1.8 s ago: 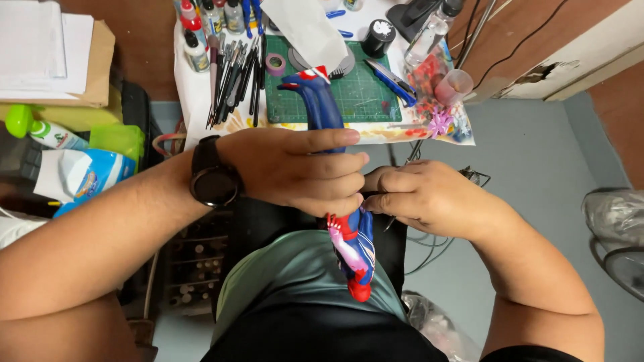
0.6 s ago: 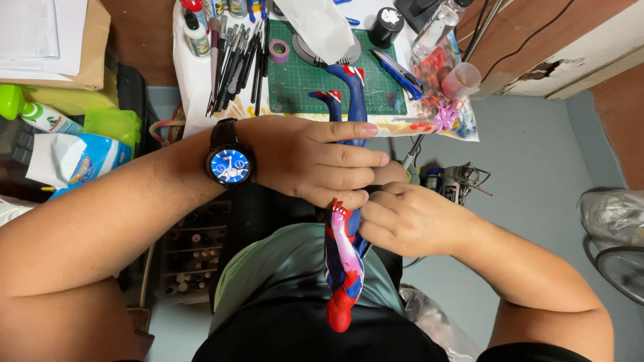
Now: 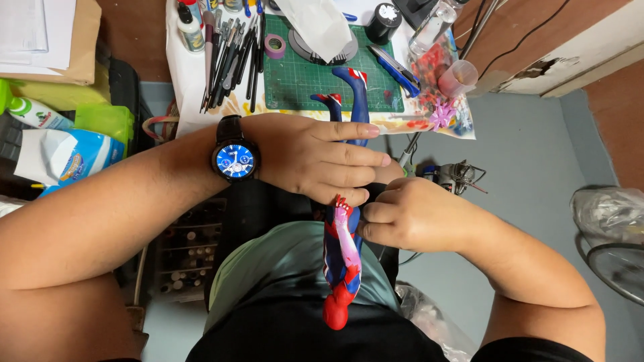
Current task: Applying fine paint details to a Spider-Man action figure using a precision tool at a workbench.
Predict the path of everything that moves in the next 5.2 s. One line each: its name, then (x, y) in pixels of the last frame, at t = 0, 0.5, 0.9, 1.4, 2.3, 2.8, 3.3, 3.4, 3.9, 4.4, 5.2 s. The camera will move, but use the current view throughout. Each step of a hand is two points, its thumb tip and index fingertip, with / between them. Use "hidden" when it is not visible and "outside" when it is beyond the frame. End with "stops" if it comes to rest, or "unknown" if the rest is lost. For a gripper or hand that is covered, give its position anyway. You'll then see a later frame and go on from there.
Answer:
large Spider-Man action figure: (346, 209) (345, 209) (342, 214) (344, 212) (343, 213) (345, 212) (345, 211) (342, 209) (345, 209) (341, 211) (340, 121)
black tweezers: (370, 250) (371, 260) (371, 268) (378, 254) (384, 224) (383, 214) (392, 198) (402, 199) (382, 221) (399, 188) (435, 122)
left hand: (351, 185)/(365, 192) (347, 184)/(366, 191) (347, 192)/(365, 195) (351, 186)/(366, 192) (348, 196)/(367, 195) (350, 195)/(366, 194) (349, 200)/(371, 191) (346, 199)/(370, 188) (349, 200)/(369, 189) (343, 197)/(363, 188) (333, 154)/(319, 94)
right hand: (363, 225)/(372, 229) (359, 234)/(377, 242) (356, 239)/(369, 244) (362, 242)/(360, 232) (367, 209)/(364, 205) (371, 199)/(368, 198) (366, 191)/(366, 190) (374, 193)/(374, 194) (363, 216)/(361, 218) (377, 178)/(375, 183) (438, 125)/(443, 126)

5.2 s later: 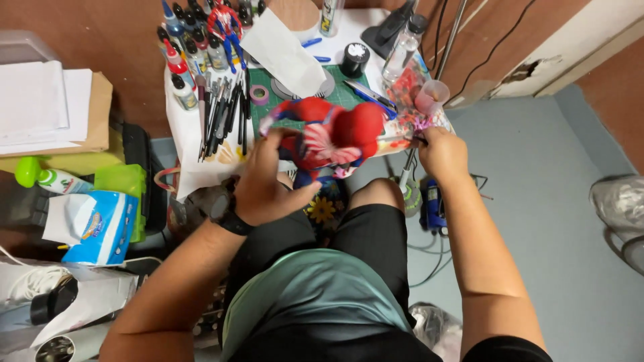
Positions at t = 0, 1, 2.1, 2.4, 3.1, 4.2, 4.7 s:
large Spider-Man action figure: (317, 151) (324, 127) (328, 138) (326, 137) (283, 117) (319, 117) (325, 107)
black tweezers: (420, 138) (424, 146) (380, 173) (387, 181) (461, 135) (444, 152) (364, 180)
strip of pink masking tape: hidden (341, 164) (342, 162) (350, 162) (431, 129) hidden hidden
left hand: (316, 181)/(295, 131) (322, 175)/(325, 133) (308, 169)/(353, 155) (316, 167)/(348, 148) (314, 164)/(268, 119) (340, 161)/(291, 119) (348, 150)/(301, 110)
right hand: (423, 139)/(427, 140) (411, 144)/(411, 138) (356, 163)/(356, 174) (371, 167)/(373, 178) (444, 132)/(440, 137) (437, 146)/(436, 144) (346, 178)/(348, 163)

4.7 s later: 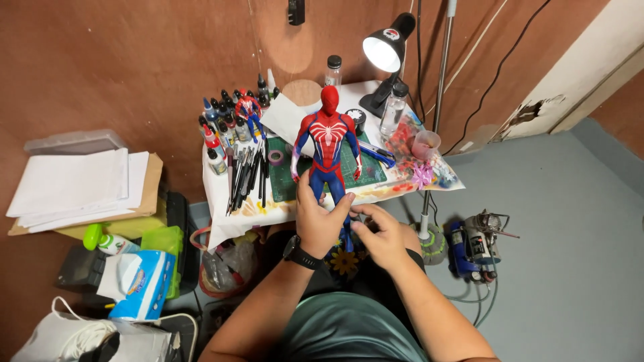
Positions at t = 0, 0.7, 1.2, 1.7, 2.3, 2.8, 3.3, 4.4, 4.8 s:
large Spider-Man action figure: (327, 164) (324, 165) (325, 169) (277, 147) (159, 59) (142, 118) (124, 147) (166, 161) (188, 164)
black tweezers: (368, 222) (368, 212) (368, 216) (367, 240) (369, 239) (371, 236) (371, 239) stops
left hand: (350, 196)/(308, 168) (324, 199)/(321, 178) (324, 203)/(322, 182) (266, 164)/(296, 155) (159, 85)/(172, 81) (163, 156)/(185, 132) (154, 168)/(172, 157) (177, 178)/(204, 162) (193, 175)/(225, 167)
right hand: (352, 221)/(352, 208) (354, 210)/(350, 199) (354, 215)/(352, 204) (352, 240)/(346, 234) (364, 235)/(357, 236) (365, 235)/(357, 234) (366, 239)/(357, 238) stops

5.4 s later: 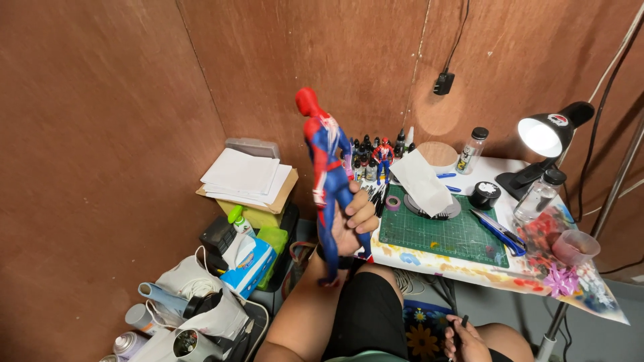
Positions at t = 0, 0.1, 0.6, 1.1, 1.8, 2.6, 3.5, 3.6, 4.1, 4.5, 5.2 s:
large Spider-Man action figure: (330, 176) (326, 176) (386, 178) (407, 184) (426, 205) (429, 215) (436, 223) (435, 229) (432, 217) stops
black tweezers: (463, 325) (463, 323) (462, 324) (498, 307) (491, 286) (493, 287) (492, 299) (488, 300) (447, 269) stops
left hand: (334, 197)/(355, 190) (328, 198)/(347, 191) (369, 205)/(373, 183) (403, 225)/(396, 216) (421, 248)/(409, 232) (419, 251)/(412, 238) (419, 255)/(427, 248) (420, 255)/(431, 246) (436, 249)/(437, 241) stops
right hand: (456, 319)/(447, 316) (456, 319)/(447, 316) (454, 317)/(447, 317) (482, 300)/(471, 299) (465, 281)/(464, 273) (467, 276)/(469, 267) (512, 299)/(477, 287) (520, 300)/(486, 286) (461, 275)/(450, 266) stops

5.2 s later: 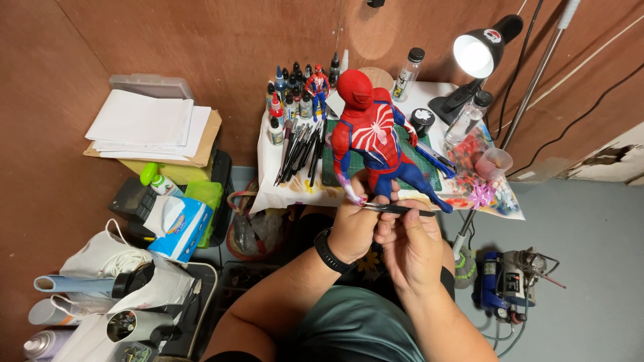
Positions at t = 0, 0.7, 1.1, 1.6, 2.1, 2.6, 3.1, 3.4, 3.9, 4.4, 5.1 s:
large Spider-Man action figure: (382, 161) (388, 164) (376, 170) (375, 178) (380, 156) (394, 156) (403, 167) (404, 173) (408, 184) stops
black tweezers: (397, 209) (398, 216) (413, 248) (401, 277) (446, 259) (494, 241) (473, 254) (491, 252) (500, 241) (496, 233) (471, 248)
left hand: (386, 190)/(388, 183) (387, 192)/(387, 184) (374, 203)/(383, 188) (374, 213)/(391, 201) (388, 203)/(367, 186) (368, 198)/(367, 175) (363, 204)/(376, 182) (362, 207)/(379, 184) (362, 211)/(383, 191) stops
right hand: (413, 210)/(400, 204) (415, 214)/(403, 213) (424, 257)/(415, 244) (402, 282)/(396, 264) (441, 266)/(451, 250) (500, 249)/(497, 234) (475, 256)/(472, 249) (494, 256)/(487, 247) (508, 244)/(495, 237) (507, 236)/(493, 229) (453, 229)/(455, 226)

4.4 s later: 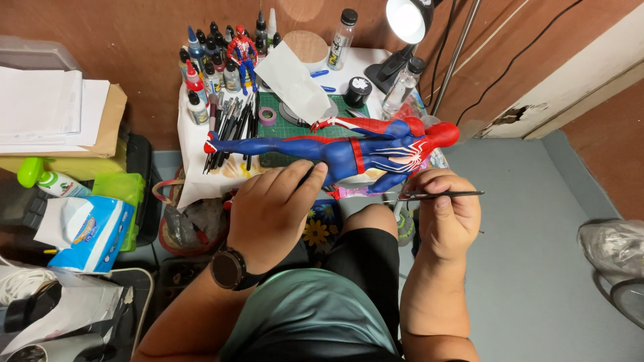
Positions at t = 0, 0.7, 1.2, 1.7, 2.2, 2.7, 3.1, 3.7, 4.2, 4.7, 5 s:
large Spider-Man action figure: (351, 156) (350, 154) (351, 152) (346, 144) (343, 139) (309, 120) (330, 129) (341, 145) (355, 162) (362, 166) (364, 166)
black tweezers: (436, 195) (413, 213) (385, 202) (376, 199) (364, 197) (418, 167) (431, 168) (473, 187) (459, 197) (398, 182) (398, 181)
left hand: (306, 187)/(326, 167) (305, 186)/(326, 166) (306, 184)/(326, 165) (307, 184)/(323, 159) (313, 177)/(323, 155) (288, 158)/(284, 137) (311, 176)/(302, 145) (321, 187)/(326, 176) (331, 198)/(347, 174) (339, 203)/(347, 181) (340, 204)/(350, 181)
right hand: (445, 198)/(432, 192) (396, 196)/(398, 193) (391, 187)/(383, 189) (383, 190)/(375, 194) (364, 190)/(360, 193) (408, 166)/(406, 176) (419, 167)/(421, 172) (480, 174)/(470, 174) (506, 201)/(466, 189) (410, 186)/(402, 171) (408, 185)/(402, 171)

